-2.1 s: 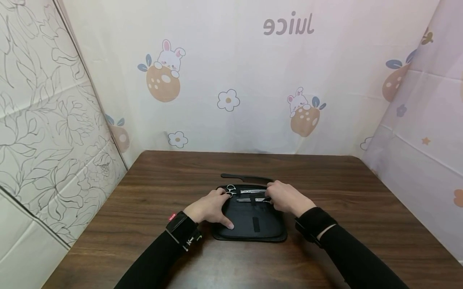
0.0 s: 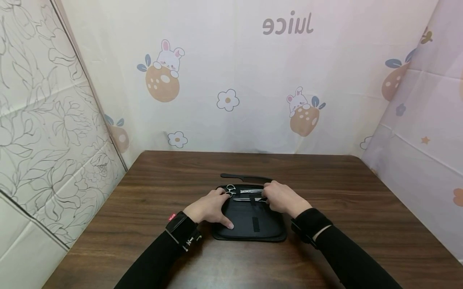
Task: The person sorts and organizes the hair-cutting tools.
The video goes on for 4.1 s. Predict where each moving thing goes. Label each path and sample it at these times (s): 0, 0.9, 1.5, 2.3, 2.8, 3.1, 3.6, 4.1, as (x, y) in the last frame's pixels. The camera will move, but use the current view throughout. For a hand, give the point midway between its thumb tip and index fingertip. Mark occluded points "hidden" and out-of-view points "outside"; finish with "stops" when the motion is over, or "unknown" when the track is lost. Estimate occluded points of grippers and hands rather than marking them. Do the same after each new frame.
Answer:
right hand: (274, 201) (272, 202) (271, 201) (268, 202) (266, 203) (266, 203) stops

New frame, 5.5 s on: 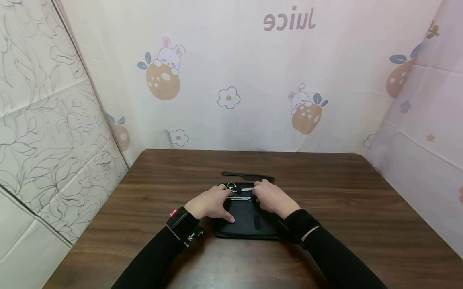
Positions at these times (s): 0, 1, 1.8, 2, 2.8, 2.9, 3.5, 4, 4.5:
left hand: (241, 207) (243, 189) (244, 197) (244, 200) stops
right hand: (264, 200) (264, 201) (264, 201) (263, 201) (261, 196) (261, 193) (262, 171) (263, 178) (268, 182)

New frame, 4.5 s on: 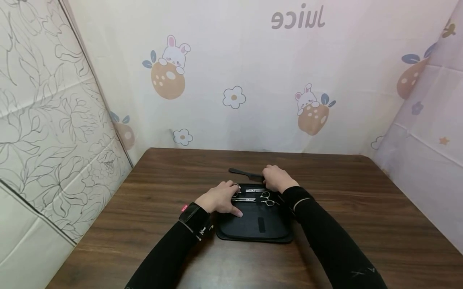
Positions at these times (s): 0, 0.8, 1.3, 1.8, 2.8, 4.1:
black comb with handle: (254, 177) (256, 177) (257, 177) (258, 175) (250, 177) (245, 177)
left hand: (249, 203) (248, 203) (248, 203) (249, 203) (249, 204) (248, 193)
right hand: (273, 184) (275, 183) (276, 182) (278, 181) (268, 185) (260, 187)

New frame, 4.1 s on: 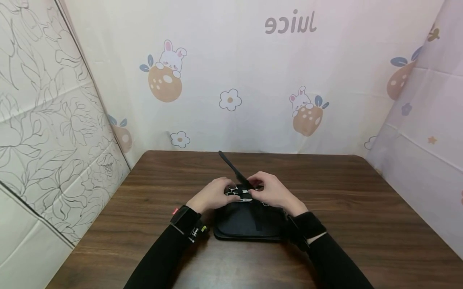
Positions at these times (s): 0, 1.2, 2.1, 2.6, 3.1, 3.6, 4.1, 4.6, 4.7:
black comb with handle: (241, 177) (239, 172) (235, 168) (235, 168) (236, 169) (236, 171) (237, 174) (235, 177) (234, 179)
left hand: (244, 193) (247, 171) (245, 168) (246, 168) (246, 168) (246, 170) (249, 172) (247, 177) (246, 179)
right hand: (256, 187) (251, 184) (248, 183) (248, 185) (257, 186) (265, 200) (265, 207) stops

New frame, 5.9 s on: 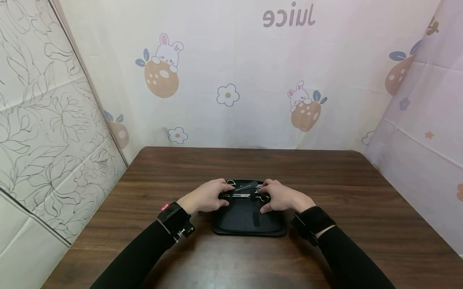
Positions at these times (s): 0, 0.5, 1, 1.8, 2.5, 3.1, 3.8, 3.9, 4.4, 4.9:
black comb with handle: (229, 194) (227, 200) (223, 205) (221, 211) (221, 215) (224, 217) (228, 218) stops
left hand: (238, 197) (235, 204) (232, 209) (227, 216) (229, 219) (231, 221) (236, 221) stops

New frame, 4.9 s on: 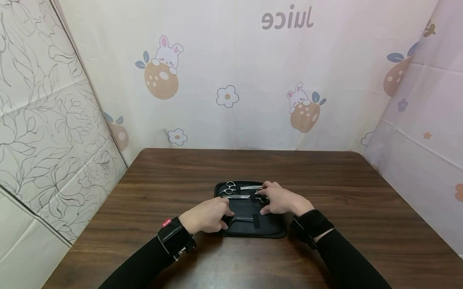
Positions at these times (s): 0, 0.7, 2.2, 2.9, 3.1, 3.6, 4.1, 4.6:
black comb with handle: (229, 219) (231, 219) (234, 219) (235, 219) (235, 219) (237, 219) stops
left hand: (236, 223) (238, 223) (242, 224) (244, 224) (244, 224) (245, 224) stops

